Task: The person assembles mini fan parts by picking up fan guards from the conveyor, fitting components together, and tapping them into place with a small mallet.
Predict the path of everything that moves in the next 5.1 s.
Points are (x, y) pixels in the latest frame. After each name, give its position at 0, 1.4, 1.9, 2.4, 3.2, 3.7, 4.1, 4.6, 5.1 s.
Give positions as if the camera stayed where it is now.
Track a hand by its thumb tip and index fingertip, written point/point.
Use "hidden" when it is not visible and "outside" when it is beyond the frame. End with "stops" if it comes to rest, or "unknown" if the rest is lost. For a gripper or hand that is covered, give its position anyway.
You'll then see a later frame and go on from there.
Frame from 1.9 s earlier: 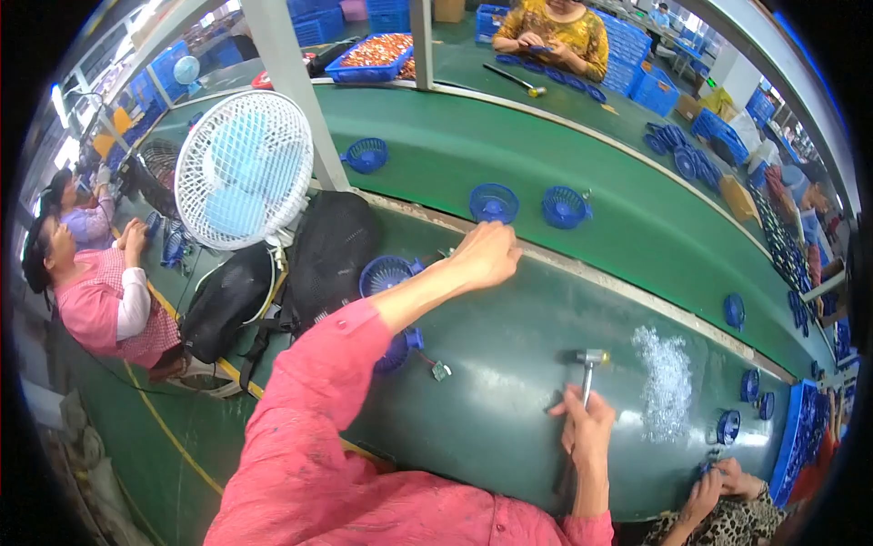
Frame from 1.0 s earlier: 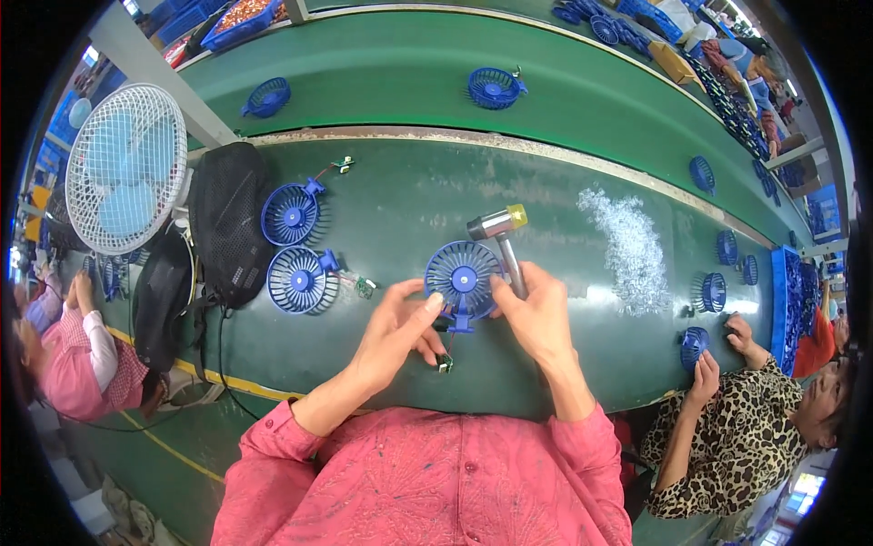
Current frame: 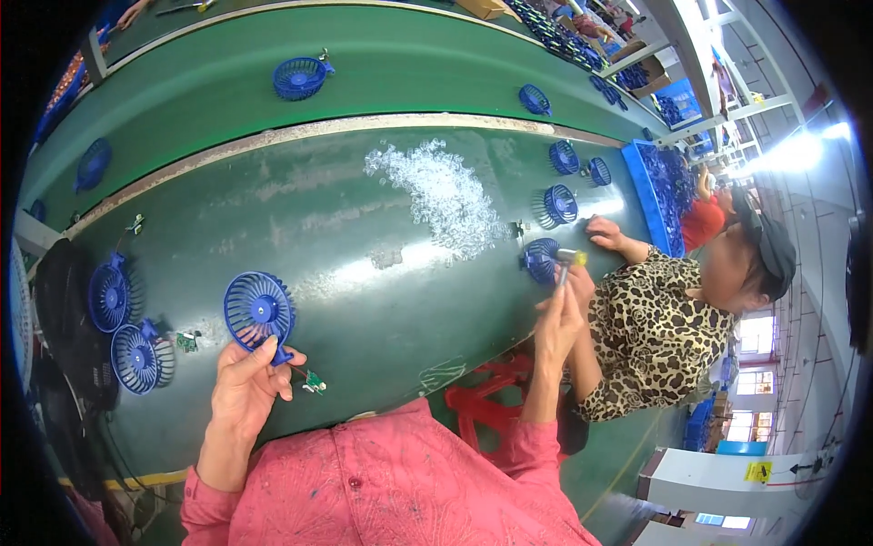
small mallet with yellow tip: (562, 280) (319, 314) (337, 300) (310, 352) (329, 267) (340, 267) (362, 261) (403, 180) (372, 233)
blue fan guard with wired circuit board: (259, 310) (237, 291) (259, 294) (266, 310) (282, 329) (273, 319) (273, 333) stops
left hand: (269, 339)/(277, 338) (254, 321)/(265, 312) (271, 322)/(284, 318) (274, 325)/(288, 339) (315, 365)/(298, 340) (302, 348)/(289, 322) (300, 362)/(290, 338) (297, 366)/(284, 341) (302, 350)/(253, 296)
right hand: (561, 282)/(559, 269) (315, 347)/(315, 329) (330, 323)/(334, 315) (314, 358)/(299, 344) (308, 287)/(319, 298) (345, 281)/(342, 260) (362, 269)/(363, 263) (395, 179)/(406, 177) (351, 245)/(347, 244)

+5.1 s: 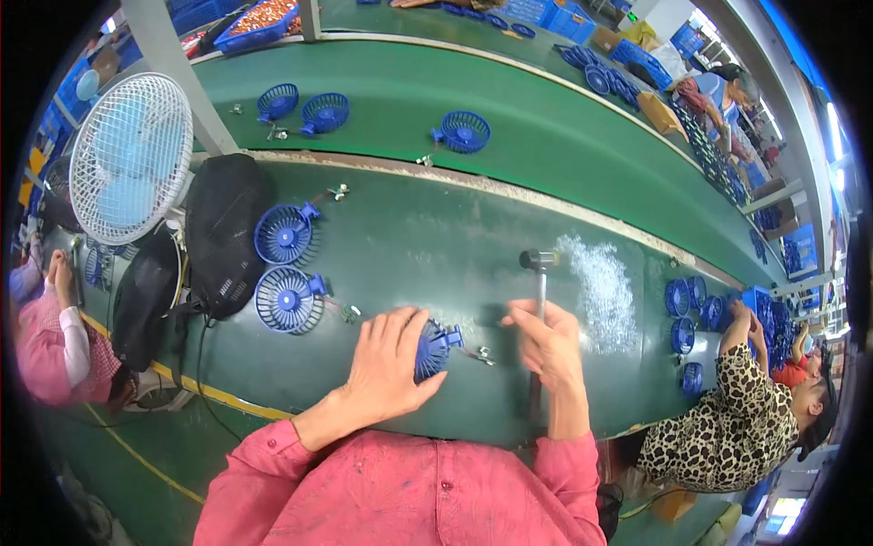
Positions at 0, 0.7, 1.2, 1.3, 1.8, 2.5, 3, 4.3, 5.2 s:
small mallet with yellow tip: (540, 308) (494, 328) (499, 329) (498, 330) (495, 331) (493, 332) (490, 336) (527, 371) (562, 352)
blue fan guard with wired circuit board: (423, 348) (435, 361) (433, 364) (432, 365) (432, 363) (428, 362) (426, 361) (478, 438) (624, 189)
right hand: (521, 311)/(515, 307) (481, 329)/(466, 340) (482, 329)/(468, 335) (482, 327)/(468, 332) (477, 329)/(463, 335) (475, 329)/(464, 338) (471, 334)/(461, 343) (496, 376)/(494, 366) (543, 350)/(540, 343)

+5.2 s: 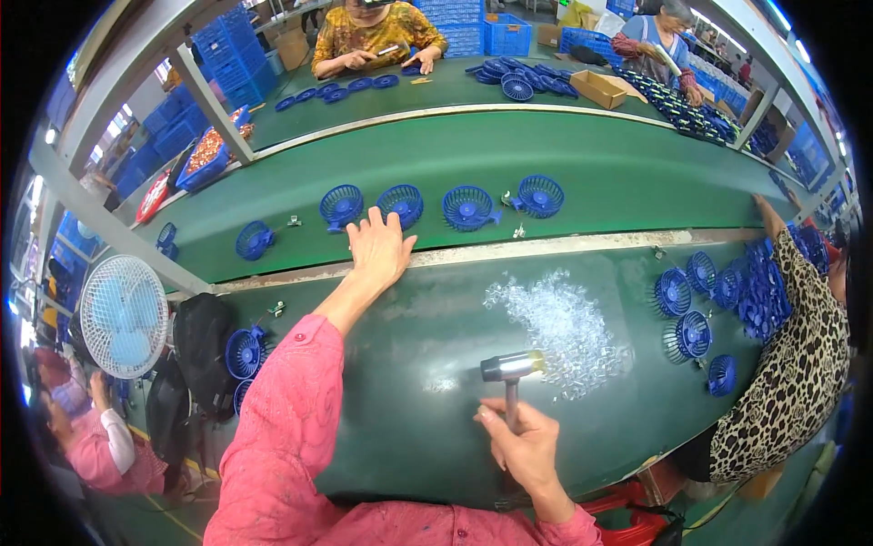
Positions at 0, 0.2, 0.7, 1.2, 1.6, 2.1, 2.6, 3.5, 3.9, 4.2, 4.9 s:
small mallet with yellow tip: (511, 409) (497, 410) (499, 391) (453, 395) (442, 401) (437, 395) (429, 391) (424, 372) (416, 369) (391, 421) (396, 427)
blue fan guard with wired circuit board: (400, 206) (403, 207) (436, 337) (428, 397) (419, 408) (411, 403) (397, 399) (403, 389) (391, 384) (362, 373) (375, 379)
blue fan guard with wired circuit board: (254, 240) (254, 240) (254, 240) (254, 240) (280, 234) (288, 330) (286, 351) stops
left hand: (408, 240)/(389, 219) (402, 233)/(394, 221) (414, 389)/(414, 379) (371, 424)/(358, 388) (297, 257)/(286, 232) (294, 357)/(290, 357) (329, 428)/(331, 391) (366, 423)/(397, 427) (368, 423)/(387, 418) (346, 402)/(362, 410) (365, 420)/(371, 403)
right hand: (484, 413)/(484, 405) (474, 416)/(472, 410) (488, 385)/(481, 370) (440, 396)/(438, 396) (430, 399)/(430, 408) (423, 393)/(427, 404) (404, 400)/(409, 380) (402, 378)/(409, 364) (393, 380)/(410, 361) (367, 432)/(378, 411) (402, 443)/(399, 430)

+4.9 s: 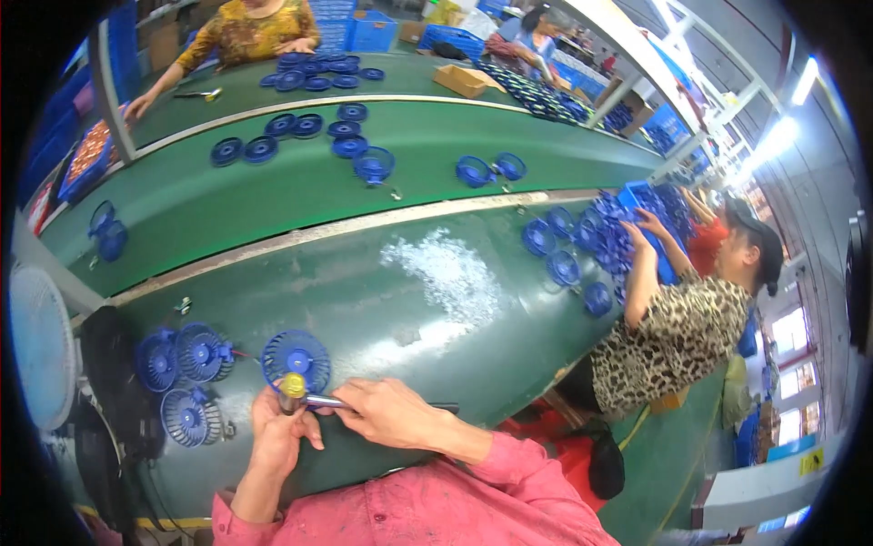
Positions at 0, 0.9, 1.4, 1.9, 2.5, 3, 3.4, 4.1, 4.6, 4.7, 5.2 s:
small mallet with yellow tip: (334, 401) (339, 400) (353, 348) (380, 331) (451, 294) (439, 301) (406, 327) (369, 344) (368, 350) (370, 350) (401, 318)
blue fan guard with wired circuit board: (296, 362) (305, 373) (292, 395) (293, 378) (295, 382) (301, 381) (302, 386) (317, 387) (305, 390) (307, 386) (270, 224)
left hand: (303, 402)/(301, 384) (296, 396)/(317, 402) (338, 419)/(329, 393) (335, 410)/(328, 388) (330, 425)/(318, 397) (330, 422)/(319, 394) (341, 414)/(303, 369) (352, 422)/(317, 362) (349, 419)/(310, 360) (351, 416)/(309, 358) (298, 242)/(286, 215)
right hand: (345, 415)/(338, 403) (329, 404)/(329, 392) (340, 356)/(356, 366) (384, 343)/(380, 322) (443, 298)/(453, 299) (440, 310)/(446, 307) (397, 338)/(400, 330) (360, 353)/(355, 368) (356, 361)/(345, 369) (356, 365)/(347, 364) (382, 318)/(376, 326)

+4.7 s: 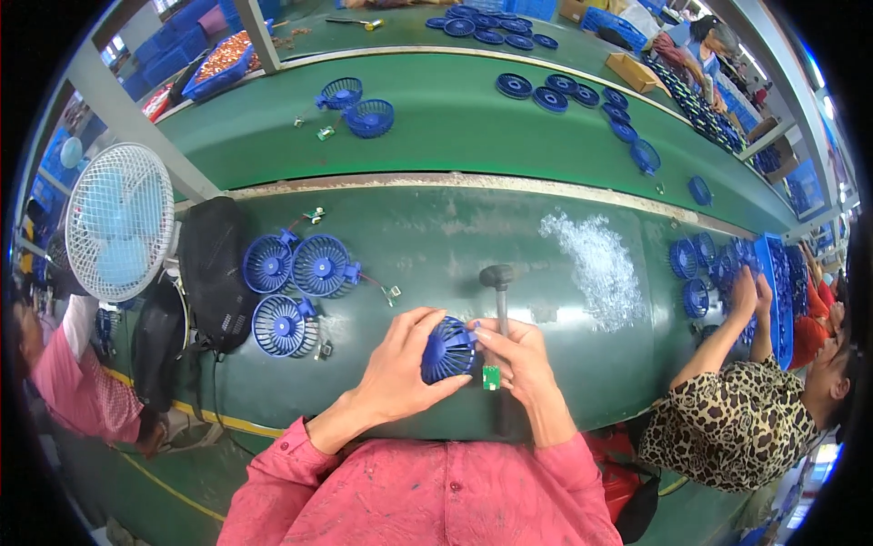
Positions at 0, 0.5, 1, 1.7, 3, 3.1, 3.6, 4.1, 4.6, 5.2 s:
small mallet with yellow tip: (502, 321) (542, 300) (494, 327) (512, 306) (510, 282) (508, 279) (478, 341) (467, 340) (444, 356) (506, 308)
blue fan guard with wired circuit board: (447, 349) (459, 169) (618, 141) stops
blue fan guard with wired circuit board: (341, 93) (341, 93) (369, 91) (427, 205) (467, 324) (463, 321) (427, 299) (436, 299) (450, 312) (457, 341)
left hand: (460, 380)/(441, 311) (462, 190)/(455, 158) (352, 117)/(364, 97) (425, 260)/(418, 256) (458, 342)/(474, 348) (459, 347)/(473, 350) (432, 327)/(445, 326) (436, 331)/(434, 311) (439, 328)/(444, 345) (462, 374)/(468, 348)
right hand: (483, 332)/(473, 326) (525, 294)/(514, 299) (480, 333)/(474, 337) (498, 304)/(482, 301) (493, 290)/(486, 291) (487, 288)/(483, 286) (451, 354)/(457, 327) (468, 356)/(471, 335) (458, 367)/(452, 344) (486, 318)/(497, 330)

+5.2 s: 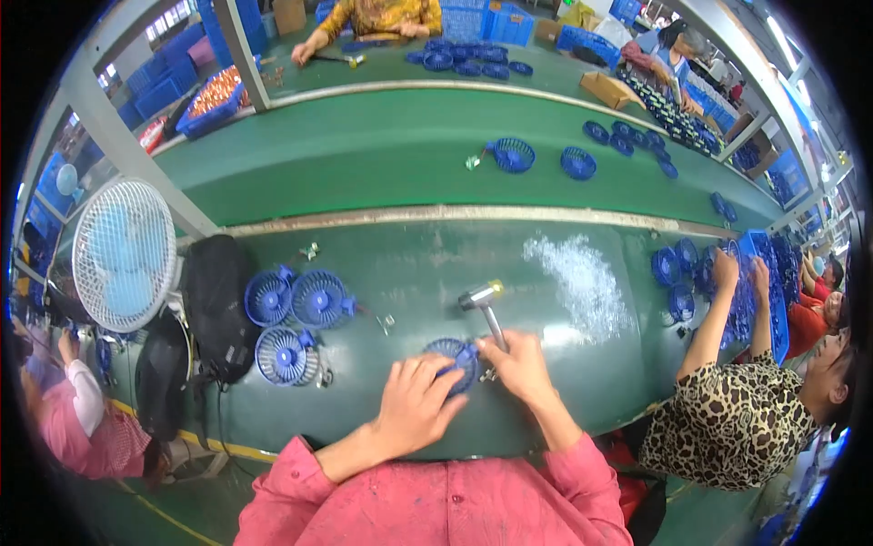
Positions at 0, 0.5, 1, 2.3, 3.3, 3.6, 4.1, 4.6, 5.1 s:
small mallet with yellow tip: (496, 332) (510, 362) (596, 346) (505, 332) (516, 323) (482, 338) (469, 337) (484, 318) (481, 332)
blue fan guard with wired circuit board: (318, 299) (318, 299) (318, 299) (318, 299) (318, 299) (312, 294) (431, 343) (439, 327) (433, 308)
blue fan guard with wired circuit board: (449, 366) (443, 357) (433, 362) (451, 365) (370, 228) (338, 188) stops
left hand: (457, 397)/(461, 372) (452, 390)/(458, 369) (431, 395)/(436, 375) (459, 396)/(449, 336) (380, 244)/(374, 213) (341, 328)/(327, 307) (403, 388)/(415, 367) (404, 363)/(393, 331) (416, 336)/(426, 338)
right hand: (478, 342)/(490, 353) (509, 372)/(509, 351) (589, 346)/(595, 346) (493, 336)/(478, 348) (499, 323)/(494, 321) (468, 342)/(464, 345) (461, 340)/(452, 347) (461, 325)/(460, 322) (462, 339)/(459, 336)

